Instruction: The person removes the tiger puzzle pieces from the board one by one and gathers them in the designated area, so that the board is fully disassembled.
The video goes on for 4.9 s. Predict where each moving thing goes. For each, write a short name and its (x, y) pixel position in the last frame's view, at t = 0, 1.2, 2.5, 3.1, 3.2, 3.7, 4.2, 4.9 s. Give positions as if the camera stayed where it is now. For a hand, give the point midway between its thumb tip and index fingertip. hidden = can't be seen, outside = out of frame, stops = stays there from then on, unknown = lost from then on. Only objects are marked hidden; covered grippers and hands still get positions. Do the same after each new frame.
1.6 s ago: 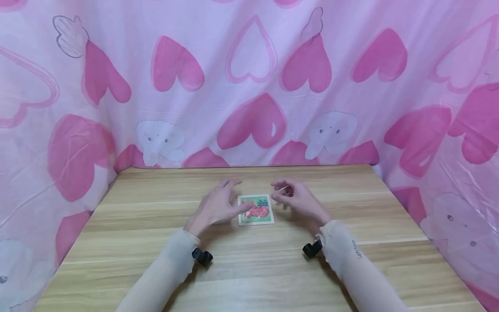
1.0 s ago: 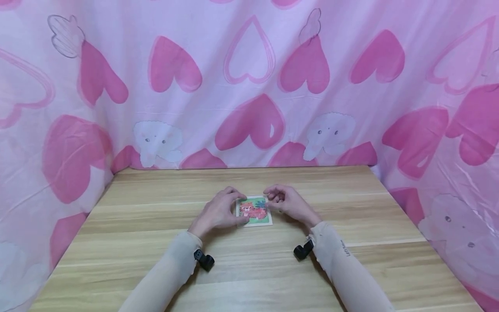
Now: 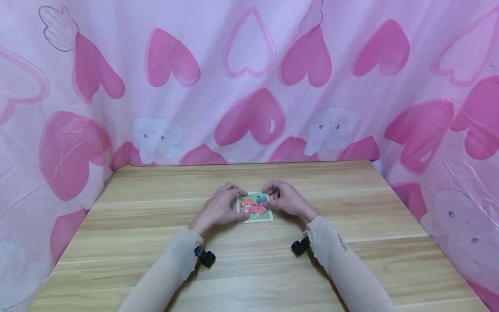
green and blue puzzle piece: (261, 198) (261, 199) (267, 196) (304, 183) (310, 184) (322, 196) (321, 204) (322, 205)
right hand: (263, 200) (264, 199) (271, 197) (307, 185) (313, 185) (325, 198) (325, 204) (326, 205)

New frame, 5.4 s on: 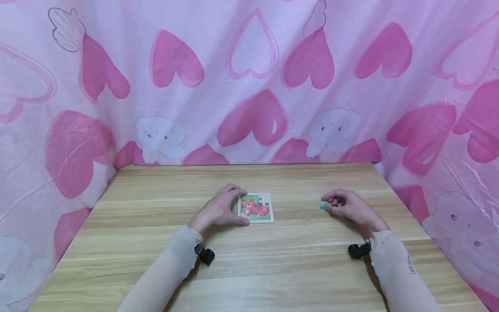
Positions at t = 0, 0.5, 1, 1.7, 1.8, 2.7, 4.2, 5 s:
right hand: (327, 206) (327, 195) (306, 179) (273, 198) (271, 201) (267, 209) stops

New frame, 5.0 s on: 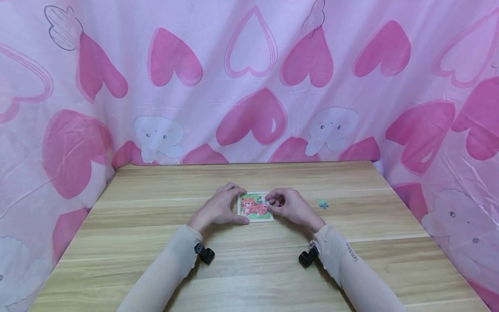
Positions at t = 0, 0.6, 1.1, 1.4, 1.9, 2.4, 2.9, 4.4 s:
red patterned puzzle piece: (263, 204) (264, 203) (264, 203) (272, 196) (295, 181) (319, 180) (330, 200) (329, 220)
right hand: (268, 206) (269, 205) (270, 203) (276, 197) (299, 182) (324, 183) (336, 202) (334, 220)

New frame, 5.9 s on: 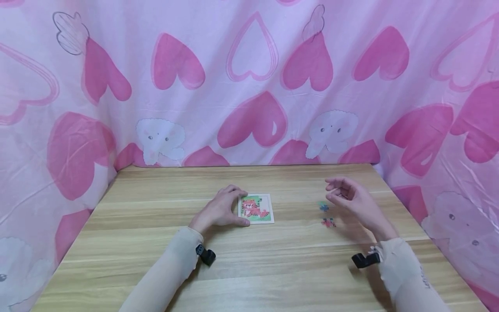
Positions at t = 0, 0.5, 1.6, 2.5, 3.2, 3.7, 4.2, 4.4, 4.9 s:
right hand: (329, 190) (297, 186) (271, 212) (268, 218) stops

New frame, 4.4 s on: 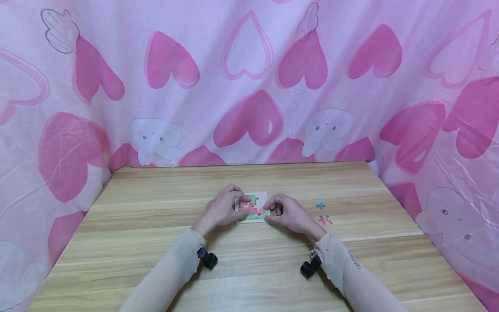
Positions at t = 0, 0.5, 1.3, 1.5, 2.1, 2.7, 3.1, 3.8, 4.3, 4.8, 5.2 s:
green and red puzzle piece: (262, 214) (262, 214) (263, 213) (263, 212) (263, 211) (272, 201) (296, 192) (326, 209) (330, 227) (332, 235) (333, 236)
right hand: (265, 216) (265, 216) (266, 215) (266, 215) (267, 213) (277, 204) (300, 195) (332, 212) (337, 229) (338, 236) (339, 237)

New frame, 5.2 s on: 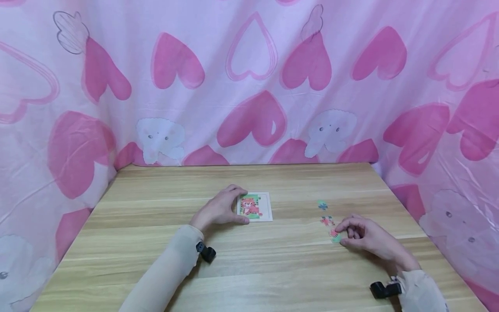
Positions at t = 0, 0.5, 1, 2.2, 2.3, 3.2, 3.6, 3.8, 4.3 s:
right hand: (341, 238) (341, 238) (344, 231) (301, 178) (292, 175) (268, 188) (263, 195) (263, 196) (259, 202)

